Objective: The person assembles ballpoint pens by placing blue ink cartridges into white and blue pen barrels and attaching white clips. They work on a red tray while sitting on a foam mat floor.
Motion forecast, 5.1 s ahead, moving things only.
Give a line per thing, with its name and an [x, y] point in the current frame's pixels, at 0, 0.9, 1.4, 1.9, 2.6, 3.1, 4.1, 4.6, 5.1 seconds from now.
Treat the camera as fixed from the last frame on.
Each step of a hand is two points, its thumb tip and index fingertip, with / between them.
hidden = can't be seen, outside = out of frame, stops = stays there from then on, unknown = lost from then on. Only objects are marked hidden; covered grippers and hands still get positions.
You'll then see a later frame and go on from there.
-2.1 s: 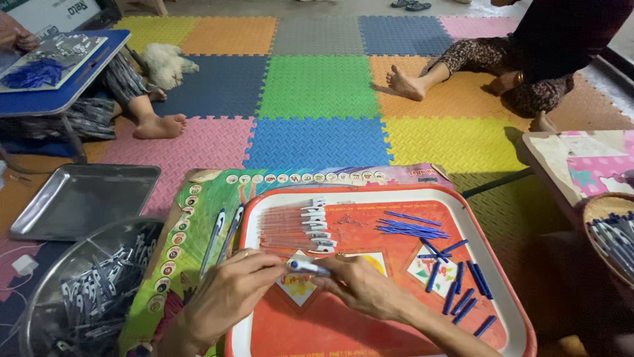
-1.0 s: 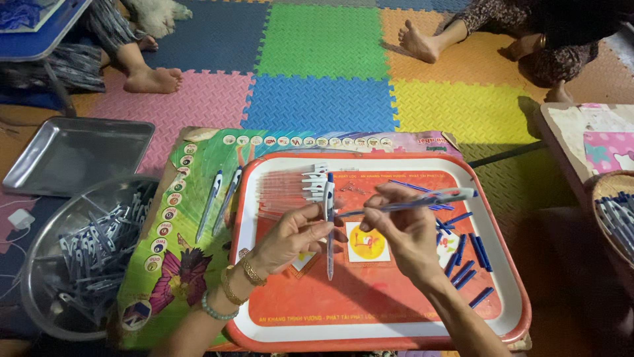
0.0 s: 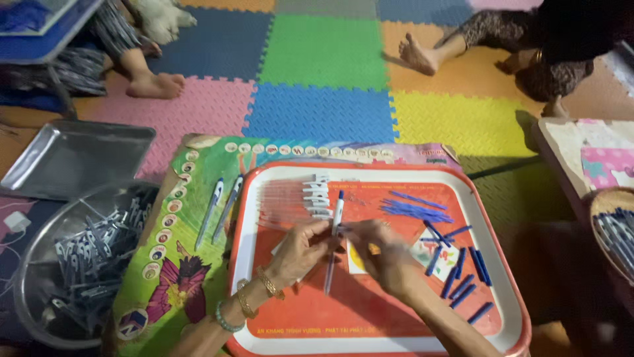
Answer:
white and blue ballpoint pen: [396, 248] [384, 208] [500, 180] [502, 234] [500, 222] [500, 212] [476, 192] [470, 192] [489, 195]
clear pen with white clip: [333, 241] [332, 259] [325, 252] [321, 231] [319, 205] hidden hidden hidden hidden
thin blue ink cartridge: hidden hidden [409, 215] [425, 270] [419, 256] [411, 241] hidden hidden hidden
dark blue pen plunger: hidden [357, 235] [455, 200] [462, 229] [459, 230] [451, 231] hidden hidden hidden
left hand: [342, 240]/[351, 229] [346, 259]/[363, 242] [327, 260]/[339, 240] [323, 236]/[333, 228] [327, 205]/[325, 209] [381, 254]/[379, 227] [354, 213]/[359, 210] [228, 220]/[220, 207] [213, 203]/[215, 203]
right hand: [352, 240]/[348, 234] [366, 227]/[358, 229] [470, 181]/[459, 201] [478, 236]/[469, 259] [476, 224]/[467, 237] [476, 215]/[465, 226] [451, 195]/[446, 202] [450, 200]/[446, 205] [480, 193]/[455, 210]

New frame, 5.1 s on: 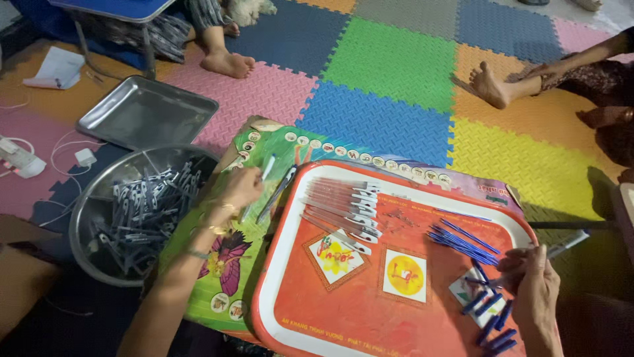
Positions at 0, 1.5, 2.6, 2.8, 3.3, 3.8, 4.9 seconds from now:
white and blue ballpoint pen: [555, 250] [414, 286] [539, 256] [510, 263] [522, 223] [513, 225] [486, 219]
clear pen with white clip: [258, 185] [375, 237] [381, 276] [384, 271] [392, 225] [370, 221] hidden
thin blue ink cartridge: hidden hidden [414, 245] [419, 243] [448, 238] [442, 239] hidden
dark blue pen plunger: hidden [387, 206] [490, 278] hidden hidden hidden hidden
left hand: [261, 185]/[262, 186] [378, 246]/[380, 234] [374, 283]/[397, 248] [380, 275]/[400, 244] [369, 223]/[376, 227] [346, 228]/[356, 218] [276, 216]/[280, 193]
right hand: [544, 245]/[509, 255] [380, 241]/[384, 242] [505, 264]/[496, 285] [488, 273]/[484, 273] [493, 229]/[481, 232] [486, 233]/[475, 234] [477, 232]/[480, 234]

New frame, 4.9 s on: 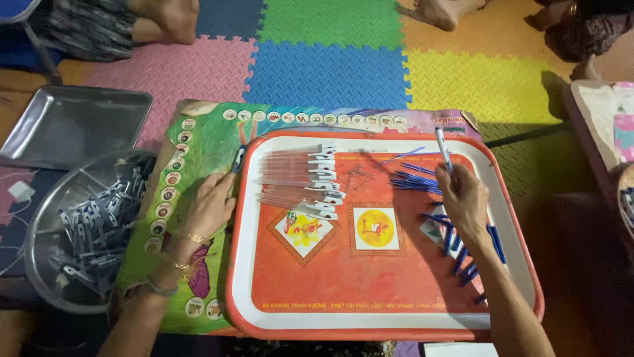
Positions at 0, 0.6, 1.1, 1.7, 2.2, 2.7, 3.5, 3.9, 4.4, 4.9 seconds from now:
white and blue ballpoint pen: [445, 154] [460, 171] [413, 199] [420, 201] [406, 238] [426, 151] [435, 159] [445, 151] [442, 152] [462, 150]
clear pen with white clip: [234, 171] [251, 175] [329, 213] [341, 215] [342, 220] [346, 246] [348, 229] [329, 187] hidden hidden
thin blue ink cartridge: hidden hidden hidden hidden hidden hidden [399, 205] [407, 186] [395, 194] hidden
dark blue pen plunger: hidden hidden [340, 168] [352, 169] [359, 177] [389, 202] [400, 216] [405, 222] stops
left hand: [236, 203]/[235, 179] [265, 194]/[266, 169] [333, 222]/[340, 207] [350, 223]/[353, 195] [348, 232]/[355, 209] [352, 252]/[363, 224] [341, 240]/[362, 216] [344, 184]/[342, 186] [310, 204]/[317, 182] [354, 195]/[355, 188]
right hand: [438, 169]/[442, 170] [434, 174]/[409, 179] [346, 201]/[351, 192] [360, 199]/[363, 198] [361, 221]/[355, 220] [406, 182]/[396, 192] [423, 189]/[414, 190] [435, 173]/[426, 174] [427, 176]/[415, 183] [452, 166]/[447, 180]

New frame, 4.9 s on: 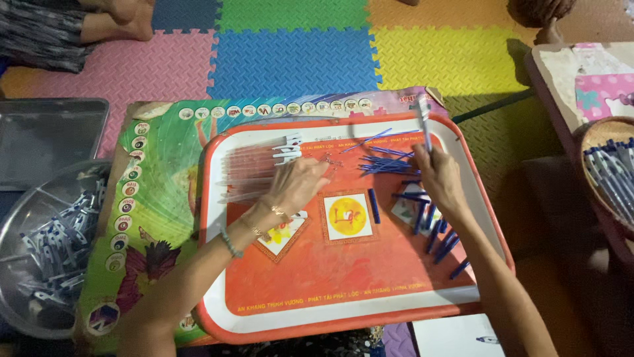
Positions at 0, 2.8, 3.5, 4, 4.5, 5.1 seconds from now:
white and blue ballpoint pen: [425, 127] hidden hidden hidden [442, 148] [286, 184]
bunch of white and blue pens: hidden [25, 250] outside [149, 244] stops
clear pen with white clip: hidden hidden hidden hidden [132, 236] [254, 246]
left hand: [324, 184]/[324, 176] [57, 253]/[30, 255] [54, 212]/[37, 195] [158, 256]/[141, 215] [133, 239]/[137, 243] [241, 244]/[256, 248]

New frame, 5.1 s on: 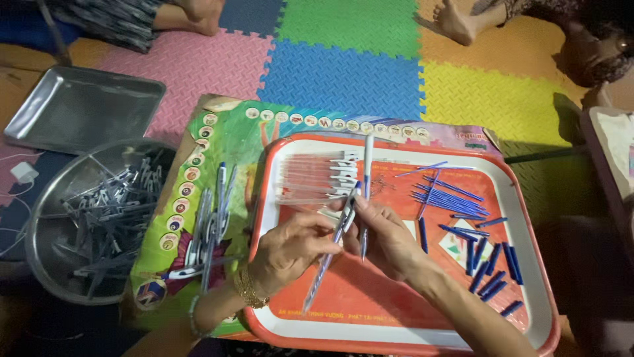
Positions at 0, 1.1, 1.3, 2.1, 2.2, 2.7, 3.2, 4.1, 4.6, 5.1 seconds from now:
white and blue ballpoint pen: [367, 193] [439, 223] [440, 225] [434, 204] [429, 197] [529, 205] [475, 184] [467, 194] [511, 185] [509, 187]
clear pen with white clip: [331, 248] [350, 235] [350, 235] [348, 249] [349, 252] [335, 245] [336, 232] [330, 238] [316, 245] [316, 245]
thin blue ink cartridge: hidden hidden hidden hidden hidden [393, 218] [407, 216] [403, 216] hidden hidden
dark blue pen plunger: [358, 186] [360, 190] [360, 191] [384, 216] [390, 220] [494, 220] hidden hidden [428, 217] [428, 217]
left hand: [324, 243]/[340, 249] [365, 242]/[364, 222] [364, 241]/[360, 222] [361, 250]/[371, 237] [365, 257]/[375, 241] [340, 254]/[358, 228] [340, 232]/[361, 218] [376, 227]/[383, 221] [330, 180]/[339, 174] [216, 199]/[205, 194]
right hand: [359, 199]/[328, 208] [370, 225]/[377, 221] [370, 224]/[376, 222] [394, 215]/[383, 208] [392, 216]/[387, 218] [498, 220]/[487, 237] [442, 199]/[433, 206] [434, 204]/[426, 208] [498, 194]/[508, 182] [490, 200]/[478, 202]

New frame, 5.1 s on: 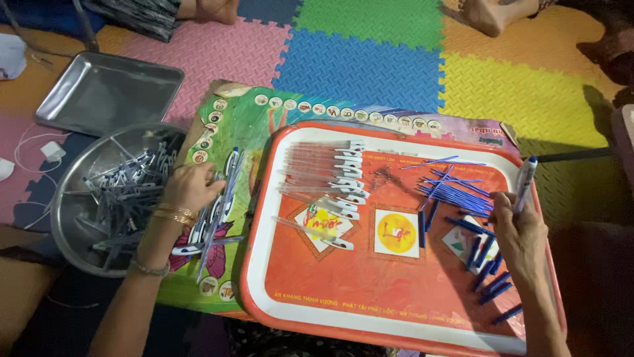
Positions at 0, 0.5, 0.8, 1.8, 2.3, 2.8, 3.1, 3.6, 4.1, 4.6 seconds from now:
white and blue ballpoint pen: [523, 186] [529, 184] [527, 187] [485, 216] [444, 234] [427, 254] [421, 282] [417, 223] [396, 238] [461, 255]
clear pen with white clip: hidden [212, 181] [209, 170] [348, 231] [356, 235] [356, 235] [354, 239] [367, 242] stops
left hand: [224, 183]/[214, 178] [228, 184]/[217, 173] [202, 142]/[187, 133] [355, 244]/[360, 203] [364, 238]/[370, 220] [368, 236]/[372, 222] [374, 239]/[373, 225] [368, 249]/[379, 234] [373, 245]/[373, 241] [375, 247]/[381, 232]
right hand: [501, 199]/[488, 201] [504, 196]/[482, 224] [498, 201]/[468, 216] [435, 207]/[412, 224] [378, 224]/[382, 219] [370, 231]/[375, 228] [387, 240]/[379, 232] [408, 225]/[403, 230] [402, 236]/[402, 231] [393, 241]/[401, 238]

